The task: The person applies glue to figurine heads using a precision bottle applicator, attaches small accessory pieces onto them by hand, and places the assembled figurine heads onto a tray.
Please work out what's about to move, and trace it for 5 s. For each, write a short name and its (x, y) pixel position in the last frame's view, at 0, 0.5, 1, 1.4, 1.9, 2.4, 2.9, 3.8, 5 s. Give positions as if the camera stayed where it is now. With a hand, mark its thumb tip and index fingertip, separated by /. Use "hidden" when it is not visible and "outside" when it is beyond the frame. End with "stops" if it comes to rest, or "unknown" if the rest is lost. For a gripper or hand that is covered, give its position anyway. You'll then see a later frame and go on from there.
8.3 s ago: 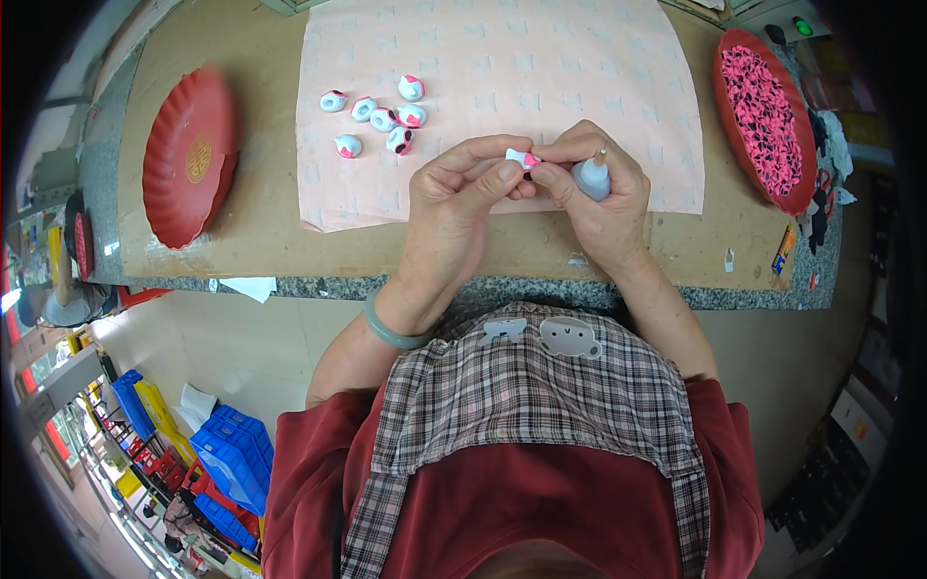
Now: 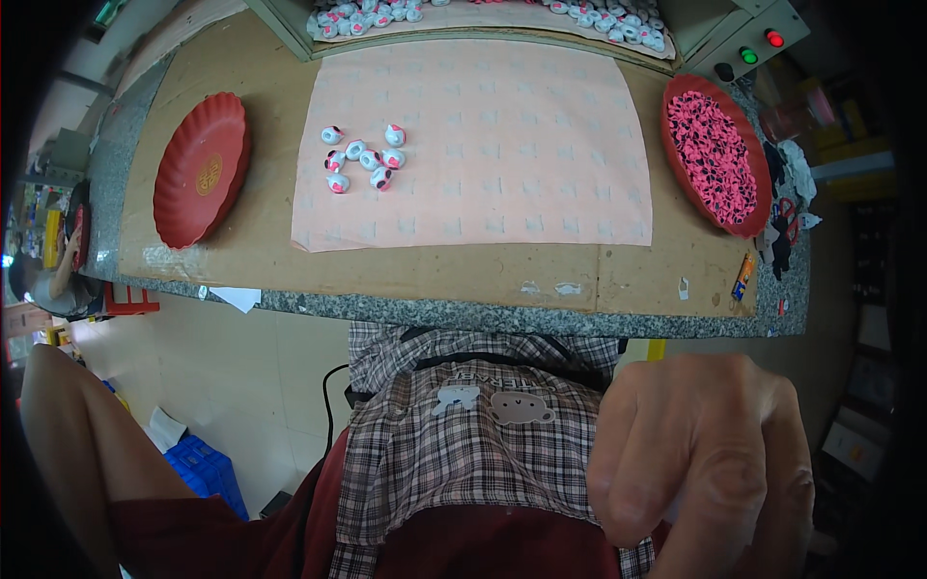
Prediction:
translucent glue bottle with needle tip: hidden (747, 359) (663, 251) (588, 202) (592, 208) (626, 190) (647, 188) (636, 208) (622, 216)
white figurine head with pink bow: hidden hidden hidden hidden hidden (498, 133) (503, 176) (512, 184) (511, 196)
right hand: (759, 557)/outside (814, 418)/(784, 337) (684, 257)/(629, 179) (568, 210)/(564, 145) (574, 208)/(574, 150) (637, 200)/(627, 162) (645, 195)/(663, 146) (639, 220)/(670, 151) (617, 228)/(652, 166)

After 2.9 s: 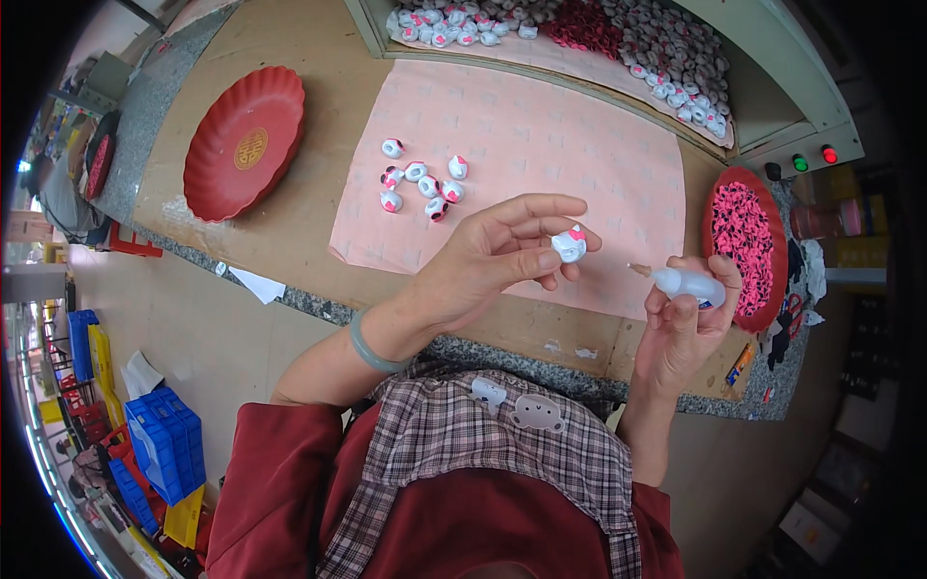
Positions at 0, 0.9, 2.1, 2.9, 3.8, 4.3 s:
translucent glue bottle with needle tip: (688, 287) (676, 305) (662, 307) stops
left hand: (557, 254)/(583, 225) (555, 255)/(579, 230) (549, 261)/(574, 242) (538, 249)/(569, 234) stops
right hand: (688, 297)/(711, 248) (678, 320)/(717, 259) (656, 320)/(698, 269) (644, 321)/(693, 273) (644, 316)/(687, 265) (648, 317)/(685, 264)

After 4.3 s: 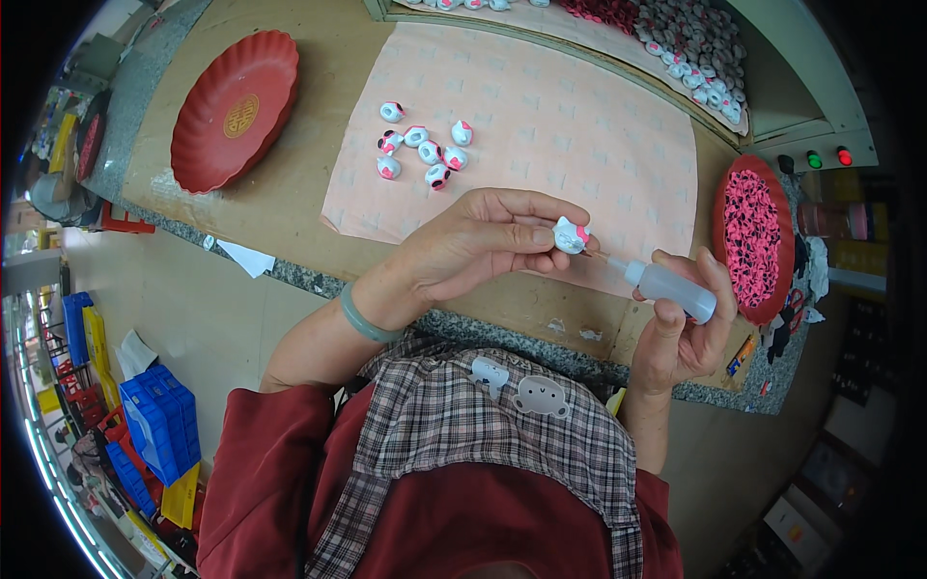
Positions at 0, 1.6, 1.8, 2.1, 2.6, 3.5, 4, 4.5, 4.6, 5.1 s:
translucent glue bottle with needle tip: (674, 291) (669, 280) (663, 279) (663, 279) (664, 279) (633, 29) (634, 42) (624, 29) (612, 29) (638, 99)
white figurine head with pink bow: (571, 236) (560, 226) (559, 225) (559, 225) (562, 227) (535, 211) (522, 211) (519, 202) (518, 200) (514, 190)
tiny pink and black sunglasses accessory: hidden hidden hidden hidden hidden hidden hidden (595, 36) (595, 42) (591, 86)
right hand: (665, 305)/(704, 251) (666, 295)/(697, 247) (660, 292)/(692, 245) (658, 292)/(691, 246) (654, 290)/(693, 249) (619, 27)/(623, 20) (615, 45)/(615, 40) (605, 31)/(606, 26) (599, 32)/(602, 25) (603, 93)/(595, 85)

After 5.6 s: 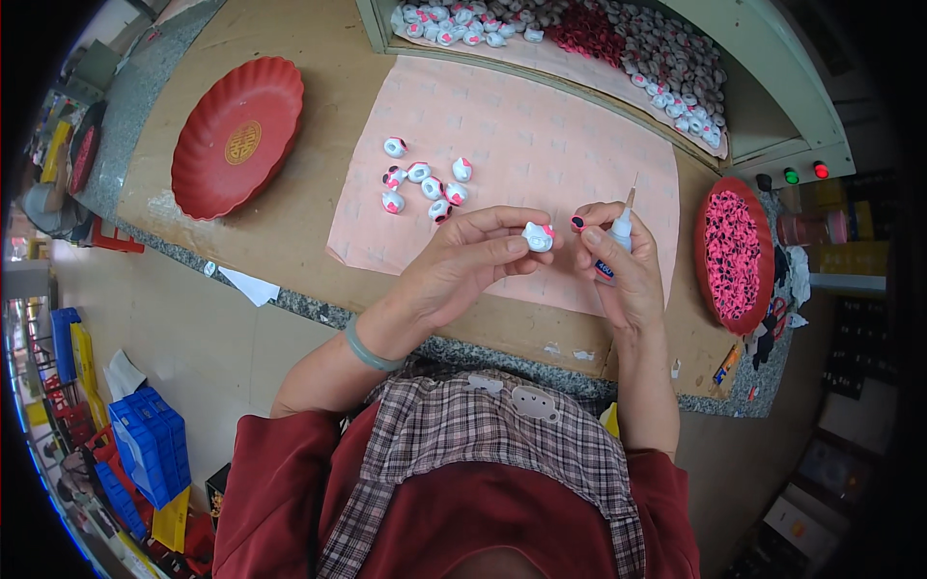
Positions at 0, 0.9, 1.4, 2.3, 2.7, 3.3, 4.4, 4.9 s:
translucent glue bottle with needle tip: (618, 237) (629, 269) (611, 283) (603, 289) (602, 292) (595, 273) (597, 306) (600, 301)
white figurine head with pink bow: (539, 237) (547, 245) (552, 251) (550, 263) (550, 267) stops
tiny pink and black sunglasses accessory: (578, 224) (591, 257) (561, 271) (558, 275) (556, 277) stops
left hand: (523, 238)/(545, 218) (535, 253)/(552, 222) (539, 260)/(553, 233) (546, 277)/(558, 244) (545, 276)/(561, 250) (546, 280)/(563, 247) (550, 290)/(559, 260) (545, 282)/(558, 246)
right hand: (586, 232)/(586, 223) (593, 268)/(603, 255) (571, 276)/(575, 265) (565, 280)/(572, 275) (561, 283)/(573, 276) (557, 278)/(570, 263) (551, 291)/(575, 272) (554, 285)/(577, 263)

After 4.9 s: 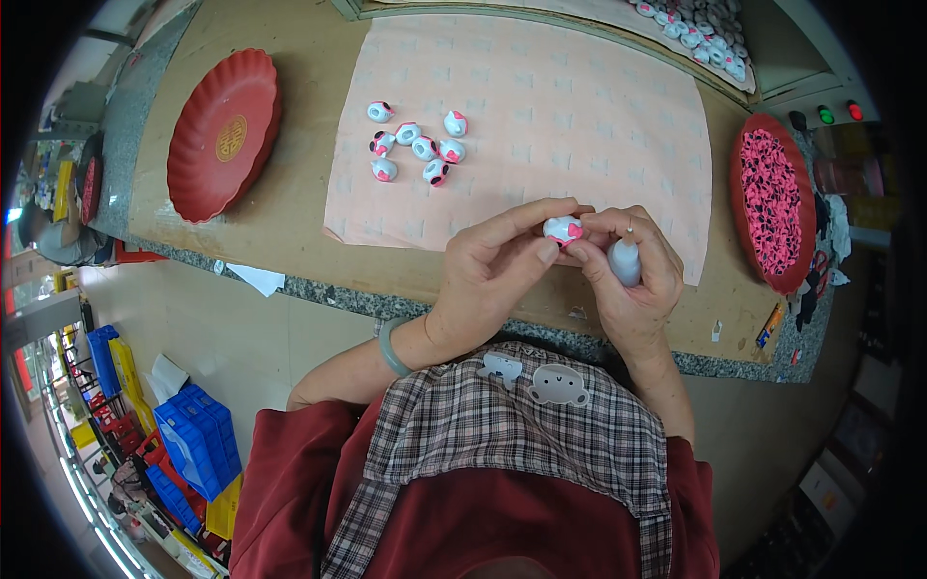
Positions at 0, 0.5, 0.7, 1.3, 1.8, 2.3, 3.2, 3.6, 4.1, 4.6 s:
translucent glue bottle with needle tip: (624, 261) (619, 260) (618, 259) (618, 257) (613, 255) (612, 252) (602, 239) (613, 248) (623, 244) (612, 244)
left hand: (556, 242)/(569, 197) (548, 248)/(571, 207) (548, 243)/(578, 206) (564, 254)/(576, 211) (558, 254)/(567, 222) (550, 252)/(561, 223) (545, 238)/(556, 212) (541, 231)/(570, 215) (543, 237)/(565, 212) (546, 233)/(565, 208)

